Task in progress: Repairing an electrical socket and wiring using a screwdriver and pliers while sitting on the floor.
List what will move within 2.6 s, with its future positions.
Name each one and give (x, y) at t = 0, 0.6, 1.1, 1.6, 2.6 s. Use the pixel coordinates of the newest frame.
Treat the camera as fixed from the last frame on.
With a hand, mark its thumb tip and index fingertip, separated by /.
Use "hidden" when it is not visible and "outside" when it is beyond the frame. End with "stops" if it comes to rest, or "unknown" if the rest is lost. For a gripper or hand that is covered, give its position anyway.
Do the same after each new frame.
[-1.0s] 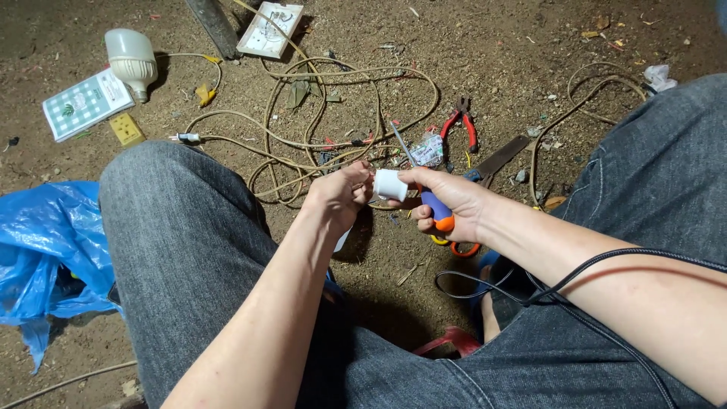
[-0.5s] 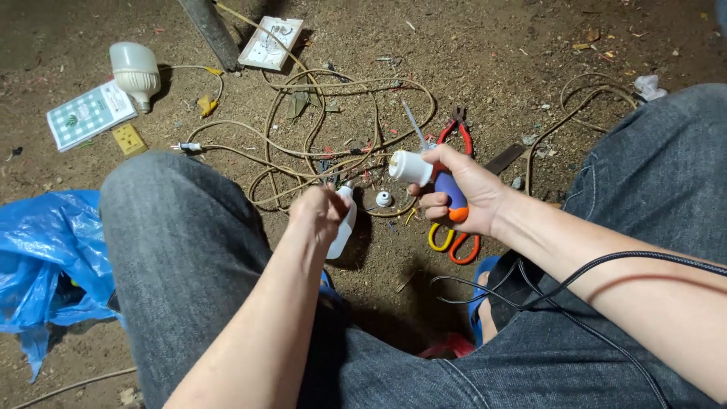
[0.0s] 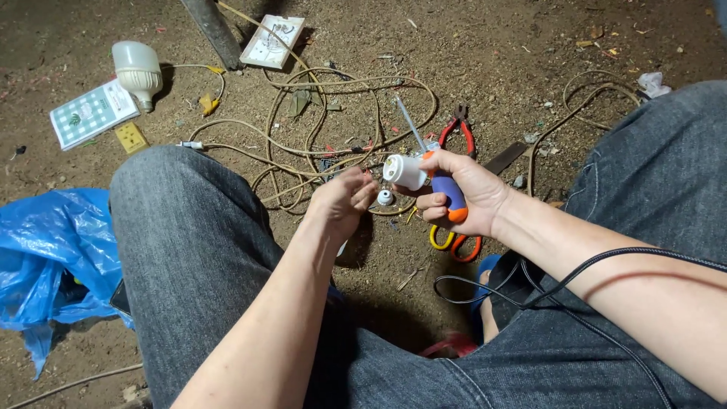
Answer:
white plastic lamp socket: (404, 172) (379, 161) (353, 202) (357, 212) (383, 217)
screwdriver with purple and orange handle: (441, 182) (437, 189) (444, 216) (446, 249) (432, 244)
left hand: (362, 178)/(355, 169) (368, 154)/(368, 159) (340, 187)/(346, 196) (347, 193)/(342, 199) (373, 198)/(365, 205)
right hand: (417, 162)/(411, 162) (403, 157)/(403, 167) (425, 204)/(429, 210) (430, 240)/(432, 242) (389, 165)/(372, 201)

